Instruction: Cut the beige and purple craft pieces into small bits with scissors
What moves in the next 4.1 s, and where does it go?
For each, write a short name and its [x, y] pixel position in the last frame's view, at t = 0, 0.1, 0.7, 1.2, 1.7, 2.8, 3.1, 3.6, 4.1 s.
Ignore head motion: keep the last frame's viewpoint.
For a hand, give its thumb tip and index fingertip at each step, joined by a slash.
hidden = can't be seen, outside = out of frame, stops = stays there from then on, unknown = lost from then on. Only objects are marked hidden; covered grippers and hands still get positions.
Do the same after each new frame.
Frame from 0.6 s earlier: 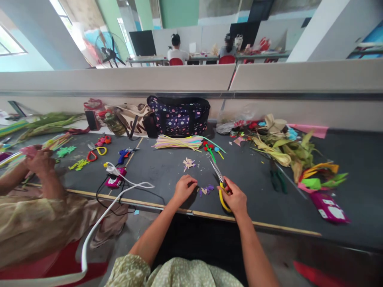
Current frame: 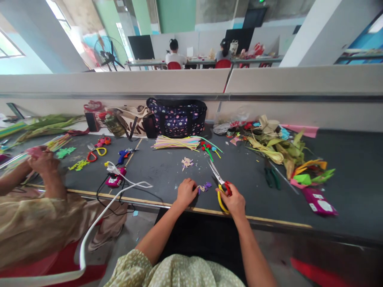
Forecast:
scissors with red and yellow handles: [221, 185] [221, 185] [215, 184] [208, 183] [208, 182] [209, 183] [209, 184] [215, 178] [211, 180]
small beige craft piece: [199, 189] [199, 189] [195, 174] [192, 163] stops
left hand: [197, 189]/[197, 189] [197, 188]/[197, 189] [196, 174]/[195, 175] [194, 166]/[193, 166] stops
right hand: [219, 189]/[225, 186] [219, 190]/[226, 185] [214, 190]/[220, 185] [207, 188]/[212, 182] [207, 187]/[212, 180] [207, 187]/[212, 181] [207, 187]/[212, 183] [210, 182]/[219, 176] [207, 185]/[214, 178]

